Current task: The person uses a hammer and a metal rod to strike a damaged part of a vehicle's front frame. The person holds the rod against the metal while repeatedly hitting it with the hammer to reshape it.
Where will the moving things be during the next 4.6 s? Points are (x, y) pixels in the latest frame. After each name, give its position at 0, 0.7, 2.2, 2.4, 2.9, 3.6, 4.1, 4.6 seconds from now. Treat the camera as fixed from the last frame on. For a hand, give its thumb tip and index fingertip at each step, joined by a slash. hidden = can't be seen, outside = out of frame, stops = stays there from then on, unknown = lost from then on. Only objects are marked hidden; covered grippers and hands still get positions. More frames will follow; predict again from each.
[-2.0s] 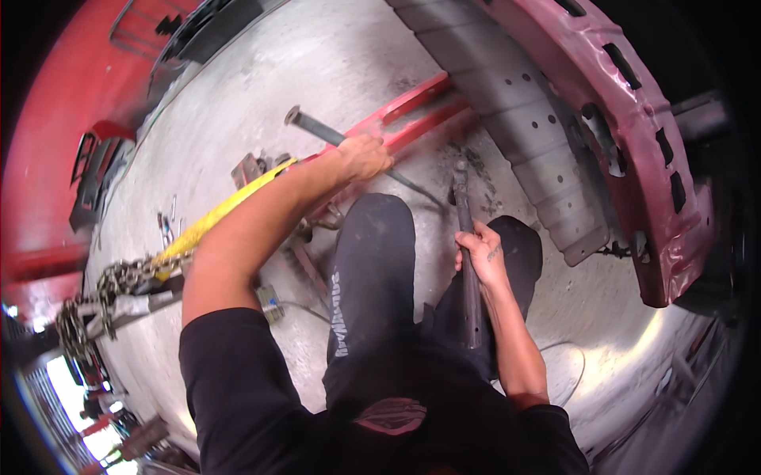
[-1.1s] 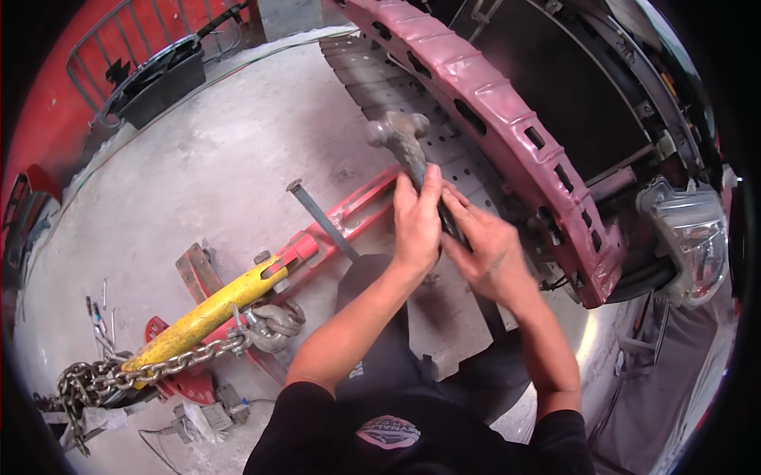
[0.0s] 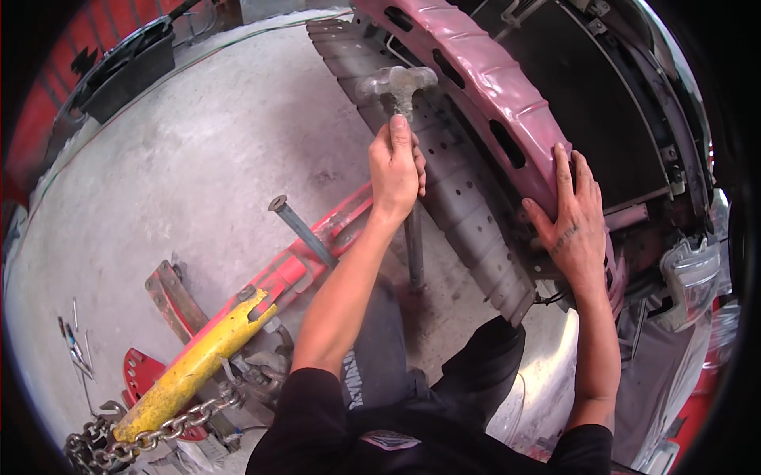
ball-peen hammer: (407, 172) (421, 206) (473, 336) (476, 343) (474, 346) (475, 325) (457, 285) (453, 236)
long steel rod with flat tip: (333, 262) (333, 262) (256, 384) hidden hidden hidden outside (470, 14)
left hand: (395, 116)/(415, 146) (402, 165)/(422, 181) (153, 2)/(282, 119) unknown
right hand: (535, 203)/(561, 145) (540, 200)/(560, 153) (460, 355)/(461, 345) (462, 359)/(465, 345) (455, 364)/(458, 342) (457, 345)/(460, 323) (441, 321)/(442, 295) (435, 244)/(439, 224)

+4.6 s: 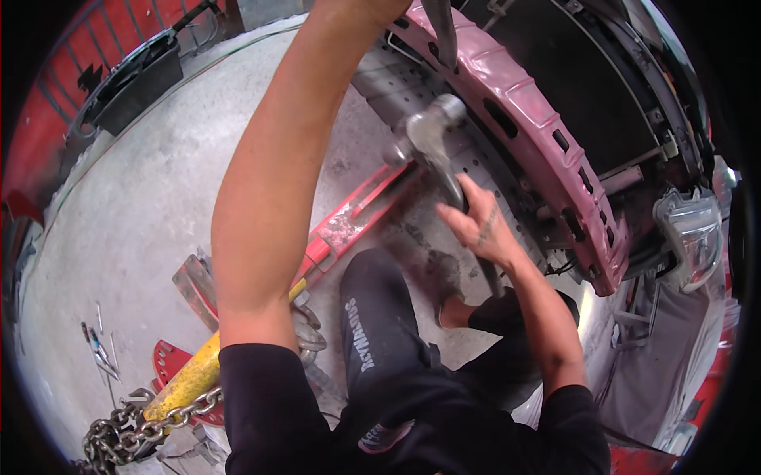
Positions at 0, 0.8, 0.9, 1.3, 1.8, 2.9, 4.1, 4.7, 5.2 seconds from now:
ball-peen hammer: (458, 199) (436, 156) (408, 158) (416, 156) (430, 150) (453, 205) (414, 152) (405, 145) (397, 129)
long steel rod with flat tip: (436, 12) (454, 15) outside (424, 4) (397, 15) outside hidden hidden hidden
left hand: outside outside outside outside outside outside/(323, 2) outside outside outside
right hand: (441, 207)/(444, 191) (410, 142)/(419, 148) (396, 154)/(407, 152) (399, 148)/(408, 147) (411, 153)/(422, 149) (435, 209)/(436, 206) (392, 148)/(398, 146) (385, 123)/(390, 123) (380, 135)/(392, 129)

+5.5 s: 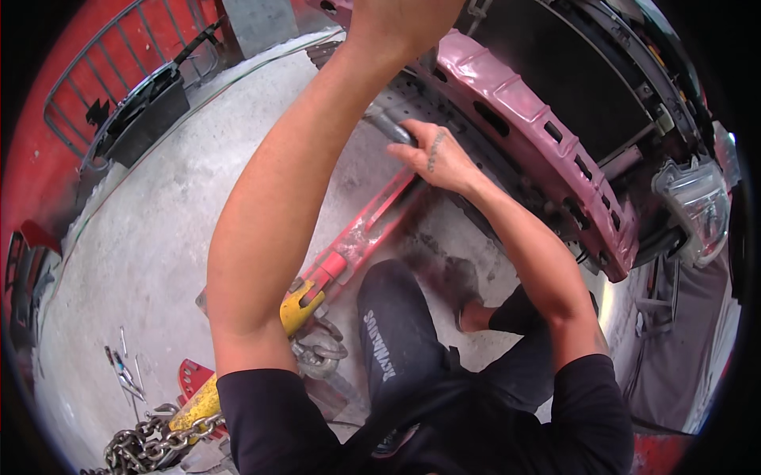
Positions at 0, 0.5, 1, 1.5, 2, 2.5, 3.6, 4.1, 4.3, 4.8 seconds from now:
ball-peen hammer: (410, 144) (435, 159) (415, 165) (446, 171) (441, 210) (449, 224) (417, 168) (438, 156) (424, 167) (428, 161)
long steel rod with flat tip: hidden (424, 7) (441, 18) outside outside outside (400, 21) (399, 20) (395, 21) (404, 19)
right hand: (396, 143)/(404, 136) (416, 153)/(423, 156) (402, 161)/(410, 164) (428, 169)/(438, 175) (426, 211)/(432, 214) (435, 224)/(438, 223) (403, 167)/(412, 165) (416, 162)/(422, 162) (411, 161)/(418, 162) (411, 153)/(419, 158)

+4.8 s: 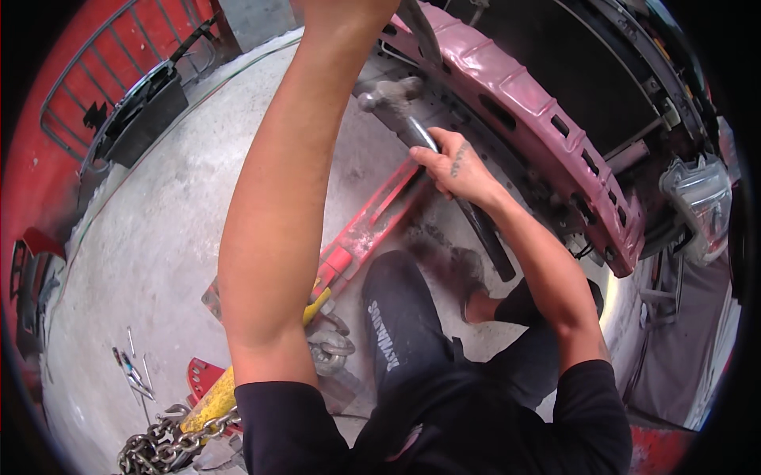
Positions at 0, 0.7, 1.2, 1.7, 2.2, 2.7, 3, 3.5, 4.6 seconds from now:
ball-peen hammer: (433, 154) (428, 135) (419, 162) (430, 154) (440, 135) (442, 164) (445, 140) (437, 144) (461, 146)
long steel rod with flat tip: (408, 12) (416, 22) (403, 19) (421, 37) (430, 42) outside (117, 98) (148, 221) (216, 320)
right hand: (416, 147)/(423, 151) (410, 133)/(415, 133) (403, 167)/(413, 168) (412, 153)/(422, 157) (414, 137)/(422, 142) (432, 169)/(438, 168) (433, 147)/(437, 149) (424, 145)/(432, 135) (443, 155)/(448, 140)

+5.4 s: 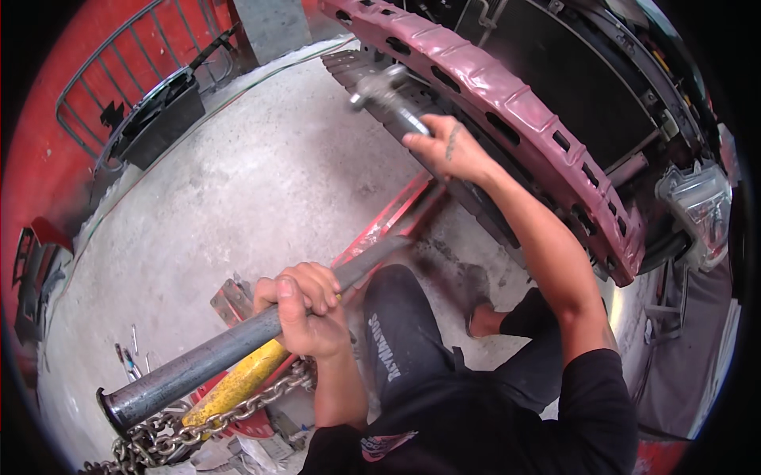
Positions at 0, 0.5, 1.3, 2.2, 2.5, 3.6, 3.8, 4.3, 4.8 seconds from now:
ball-peen hammer: (424, 135) (421, 140) (476, 71) (482, 61) (468, 24) (421, 12) (437, 29) (444, 16) (442, 2)
long steel rod with flat tip: (279, 318) (289, 323) (333, 295) (393, 267) (399, 270) (386, 272) (386, 271) (383, 266) (379, 271)
left hand: (277, 283)/(295, 303) (307, 283)/(317, 303) (362, 260)/(365, 284) (419, 247)/(415, 268) (427, 252)/(422, 272) (411, 255)/(410, 276) (412, 258)/(408, 279) (408, 254)/(406, 274) (405, 259)/(404, 278)
right hand: (409, 138)/(418, 142) (400, 133)/(413, 140) (448, 29)/(454, 52) (457, 34)/(463, 54) outside outside/(396, 1) outside/(408, 5) outside/(416, 7) outside

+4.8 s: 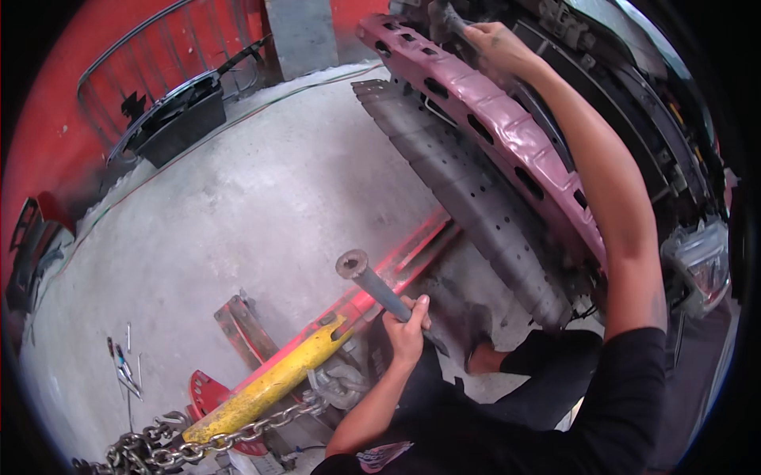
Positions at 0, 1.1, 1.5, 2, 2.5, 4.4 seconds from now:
ball-peen hammer: (485, 50) (468, 51) (484, 53) (515, 62) (475, 63) (478, 382)
long steel rod with flat tip: (398, 309) (402, 308) (398, 309) (409, 306) (400, 310) (460, 310)
left hand: (425, 299)/(421, 317) (426, 297)/(421, 314) (419, 295)/(415, 316) (430, 296)/(425, 317) (424, 294)/(417, 315) (471, 301)/(467, 310)
right hand: (461, 31)/(462, 44) (448, 34)/(449, 45) (447, 22)/(447, 28) (482, 27)/(477, 37) (451, 33)/(455, 50) (473, 377)/(471, 369)

